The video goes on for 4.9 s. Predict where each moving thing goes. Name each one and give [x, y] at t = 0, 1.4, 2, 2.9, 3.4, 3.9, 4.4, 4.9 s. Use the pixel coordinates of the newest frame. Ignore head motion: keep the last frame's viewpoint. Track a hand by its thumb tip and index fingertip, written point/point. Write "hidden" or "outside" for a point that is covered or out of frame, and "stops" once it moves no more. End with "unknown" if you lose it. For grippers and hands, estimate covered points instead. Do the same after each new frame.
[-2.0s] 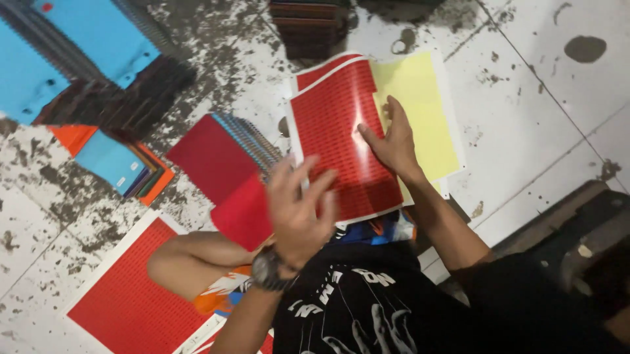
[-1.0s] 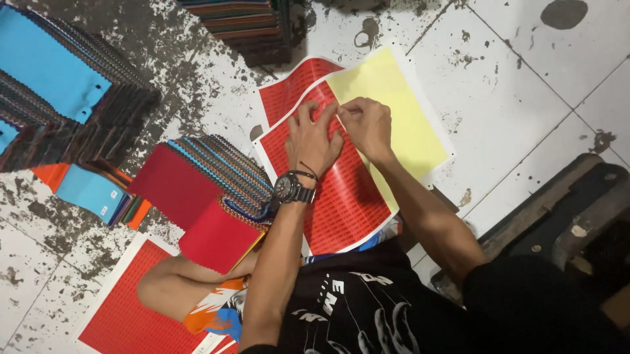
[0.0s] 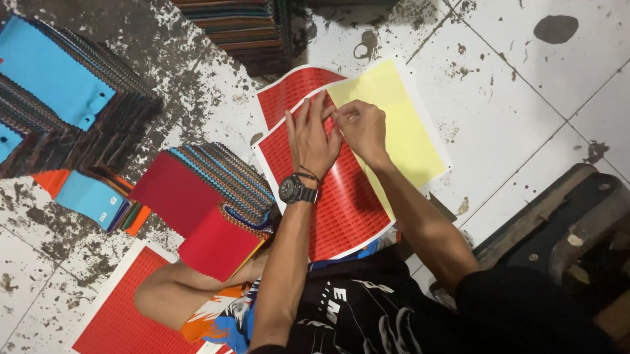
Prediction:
left hand: [335, 129]/[323, 90] [327, 110]/[277, 82] [326, 113]/[291, 77] [322, 111]/[281, 80] [321, 112]/[280, 84] [293, 97]/[262, 89] [309, 107]/[273, 89] [319, 103]/[276, 84]
right hand: [337, 117]/[337, 112] [340, 108]/[333, 102] [332, 112]/[336, 107] [326, 112]/[332, 104] [324, 112]/[328, 111] [321, 112]/[321, 112] [328, 104]/[338, 96] [327, 106]/[331, 105]

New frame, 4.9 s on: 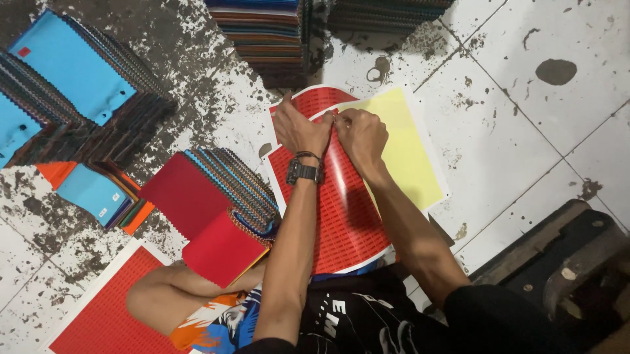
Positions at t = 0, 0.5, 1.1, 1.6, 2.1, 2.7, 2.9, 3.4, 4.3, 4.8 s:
multicolored fabric swatch book: [212, 214] [212, 214] [212, 214] [212, 214] [212, 214] [212, 214] [212, 214] [212, 214] [222, 205] [214, 217]
small red sticker: hidden hidden hidden hidden hidden [152, 189] [137, 212] [150, 195] hidden hidden
small red sticker: hidden hidden hidden hidden [284, 136] [152, 234] [129, 257] hidden hidden [156, 245]
small red sticker: hidden hidden hidden hidden [293, 144] [163, 246] [141, 269] hidden hidden [160, 255]
left hand: [329, 116]/[290, 94] [307, 99]/[278, 95] [325, 116]/[285, 98] [316, 109]/[279, 94] [256, 113]/[240, 104] [106, 200]/[155, 181] [81, 227]/[130, 206] [142, 224]/[135, 213] [153, 215]/[152, 195] [134, 226]/[104, 207]
right hand: [337, 119]/[340, 119] [339, 128]/[337, 128] [328, 112]/[337, 110] [342, 105]/[345, 102] [296, 155]/[307, 146] [188, 166]/[180, 160] [150, 211]/[146, 208] [157, 193]/[161, 191] [175, 167]/[156, 160] [171, 193]/[185, 189]

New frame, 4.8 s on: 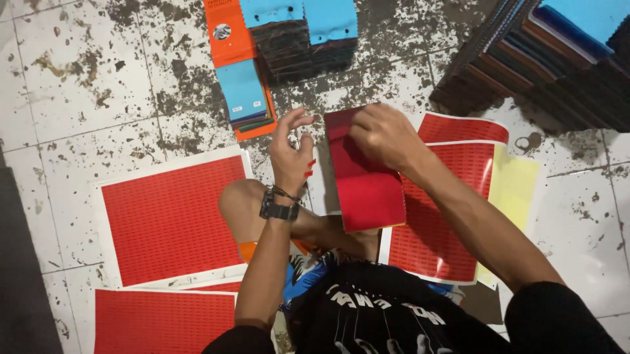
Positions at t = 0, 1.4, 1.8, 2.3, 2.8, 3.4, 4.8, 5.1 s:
small red sticker: [311, 163] hidden hidden hidden [301, 156] [304, 156] hidden [300, 151]
left hand: [304, 137]/[303, 108] [318, 135]/[332, 125] [307, 139]/[312, 106] [301, 139]/[305, 111] [313, 136]/[315, 103] [319, 137]/[318, 104] [307, 137]/[320, 119] [299, 126]/[294, 101]
right hand: [349, 131]/[358, 135] [351, 120]/[352, 109] [346, 109]/[351, 114] [350, 111]/[356, 118] [341, 135]/[338, 124] [341, 131]/[338, 133] [349, 114]/[350, 113] [351, 136]/[351, 137]

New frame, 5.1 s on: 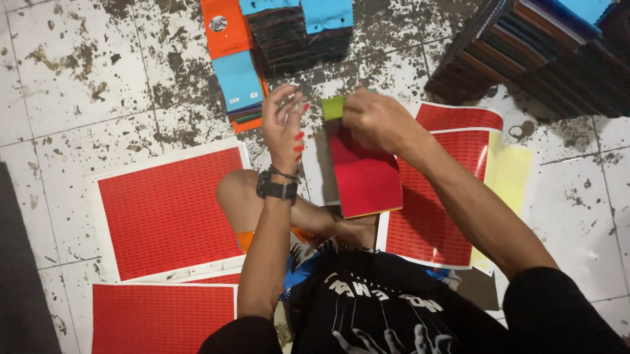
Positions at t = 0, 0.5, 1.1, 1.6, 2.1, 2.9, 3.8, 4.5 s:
small red sticker: [306, 107] [334, 115] [331, 108] hidden hidden hidden hidden hidden
small red sticker: [298, 136] [305, 133] hidden hidden hidden [330, 124] hidden hidden
left hand: [297, 110]/[292, 85] [314, 106]/[313, 83] [304, 125]/[319, 115] [317, 127]/[328, 112] [301, 122]/[309, 104] [319, 88]/[317, 79] [318, 125]/[327, 110] [300, 118]/[307, 103]
right hand: [348, 121]/[348, 123] [341, 119]/[340, 117] [336, 108]/[338, 110] [342, 112]/[345, 114] [342, 97]/[351, 106] [336, 126]/[334, 123] [338, 111]/[339, 115] [345, 103]/[350, 105]

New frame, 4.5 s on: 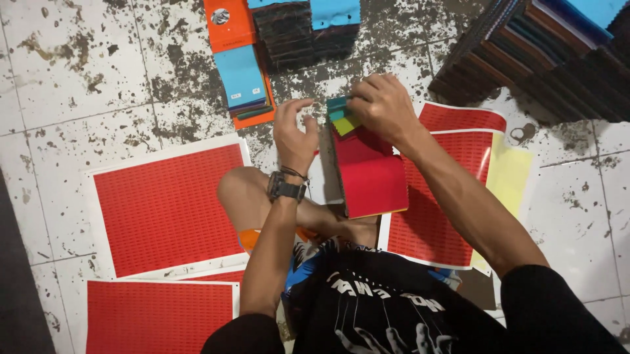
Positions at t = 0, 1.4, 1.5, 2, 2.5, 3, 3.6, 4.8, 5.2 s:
small red sticker: hidden hidden hidden hidden hidden [311, 137] [345, 123] hidden [337, 109]
left hand: [305, 117]/[312, 102] [310, 118]/[319, 115] [315, 122]/[324, 117] [324, 125]/[335, 111] [313, 116]/[316, 98] [318, 80]/[326, 74] [332, 71]/[334, 67] [325, 126]/[334, 112] [320, 126]/[331, 107]
right hand: [351, 103]/[355, 105] [344, 104]/[345, 111] [343, 103]/[345, 110] [353, 111]/[357, 105] [350, 100]/[357, 106] [356, 142]/[352, 136] [351, 126]/[348, 126] [345, 113]/[346, 116] [354, 107]/[358, 105]

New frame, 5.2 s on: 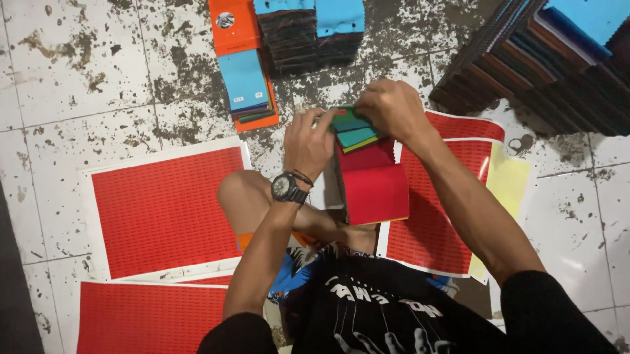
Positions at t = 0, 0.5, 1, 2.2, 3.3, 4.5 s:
multicolored fabric swatch book: [371, 164] [374, 163] [373, 160] [366, 162] [364, 157] [350, 156]
left hand: [324, 129]/[335, 111] [324, 127]/[341, 120] [315, 130]/[331, 96] [338, 130]/[344, 119] [340, 158]/[321, 129] [438, 260]/[462, 216]
right hand: [358, 111]/[362, 109] [371, 131]/[371, 129] [362, 118]/[354, 102] [388, 211]/[382, 199] [400, 149]/[397, 123] [507, 155]/[511, 144]

